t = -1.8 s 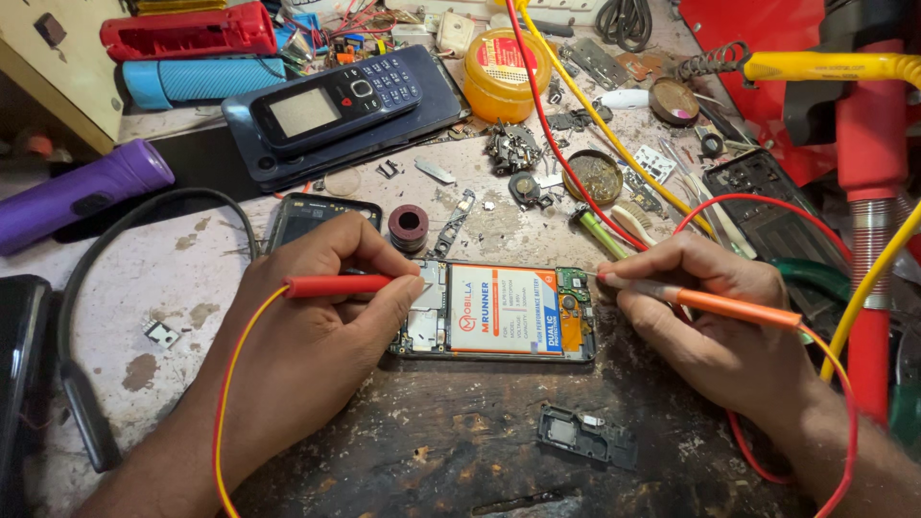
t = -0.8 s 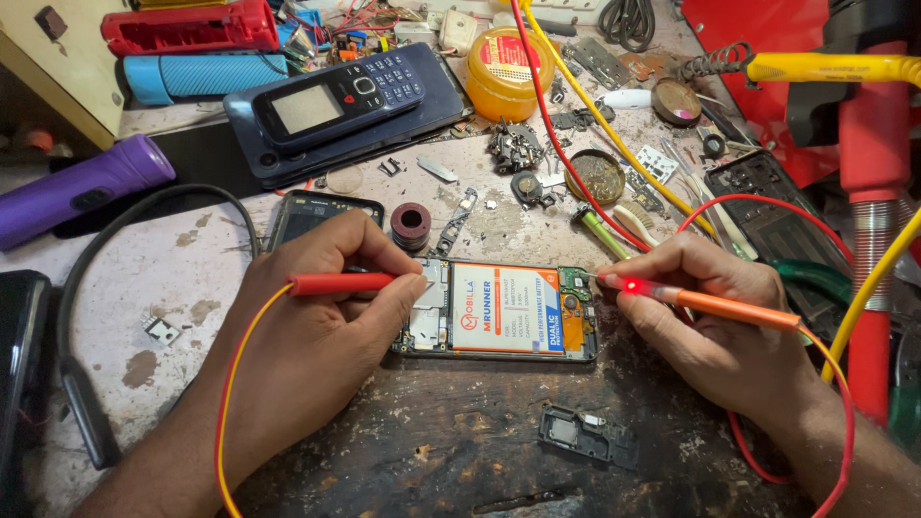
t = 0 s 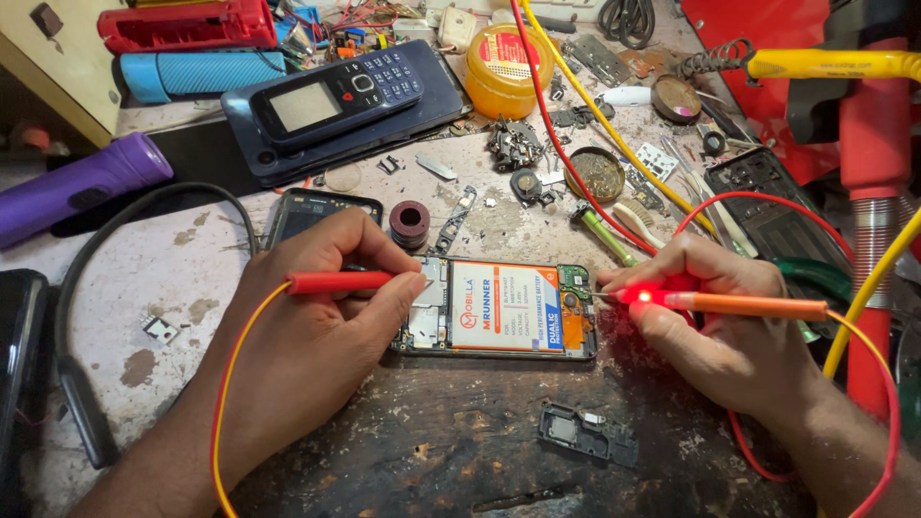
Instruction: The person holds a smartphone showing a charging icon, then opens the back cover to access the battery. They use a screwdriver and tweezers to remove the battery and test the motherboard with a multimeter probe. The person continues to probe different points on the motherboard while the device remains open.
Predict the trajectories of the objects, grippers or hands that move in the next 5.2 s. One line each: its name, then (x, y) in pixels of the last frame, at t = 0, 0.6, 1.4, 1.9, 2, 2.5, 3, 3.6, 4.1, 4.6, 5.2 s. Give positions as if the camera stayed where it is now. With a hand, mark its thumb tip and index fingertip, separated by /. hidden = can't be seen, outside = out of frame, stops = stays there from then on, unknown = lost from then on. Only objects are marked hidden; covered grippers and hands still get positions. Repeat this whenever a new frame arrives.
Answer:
orange test probe with LED: (725, 302) (719, 299) (706, 305) (742, 295) (736, 298) (728, 306) (717, 307) (738, 296) (725, 306) (723, 232) (723, 261)
right hand: (640, 307)/(634, 296) (634, 300)/(627, 284) (626, 299)/(617, 276) (648, 297)/(637, 282) (647, 301)/(634, 288) (642, 313)/(634, 301) (631, 307)/(623, 292) (641, 299)/(631, 281) (646, 303)/(634, 279) (642, 268)/(627, 249) (652, 299)/(643, 290)

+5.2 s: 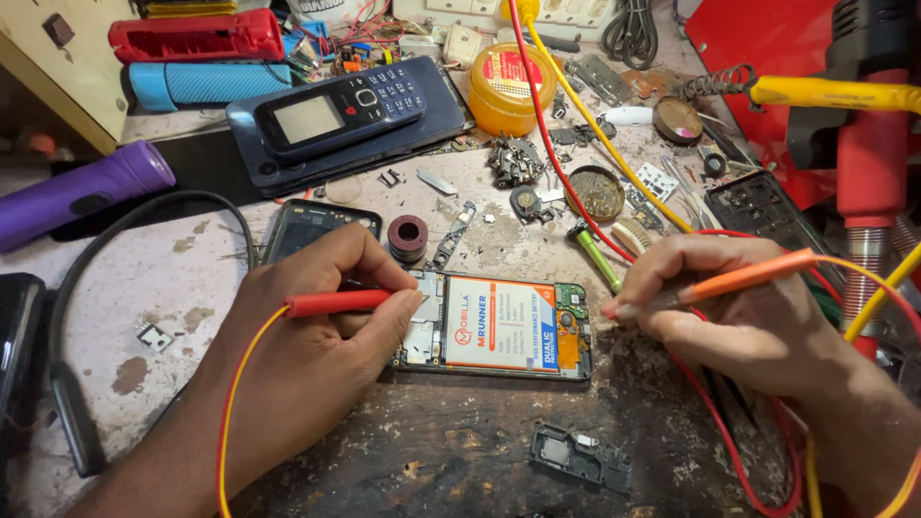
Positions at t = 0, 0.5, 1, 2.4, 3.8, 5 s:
orange test probe with LED: (722, 283) (715, 286) (712, 285) (713, 286) (714, 286) (724, 353)
right hand: (651, 318)/(642, 309) (642, 327)/(635, 314) (638, 326)/(636, 310) (637, 326)/(635, 312) (641, 329)/(636, 312) (632, 352)/(637, 339)

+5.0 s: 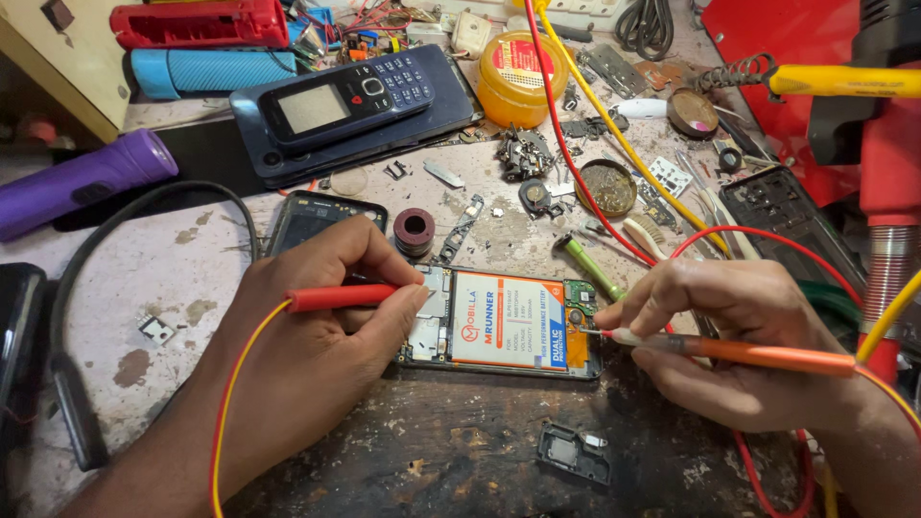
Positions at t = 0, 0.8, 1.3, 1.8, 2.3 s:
orange test probe with LED: (740, 351) (718, 359) (718, 351) (802, 324) (787, 336)
right hand: (643, 349)/(648, 336) (632, 362)/(641, 344) (631, 355)/(638, 337) (689, 305)/(674, 285) (705, 295)/(643, 279)

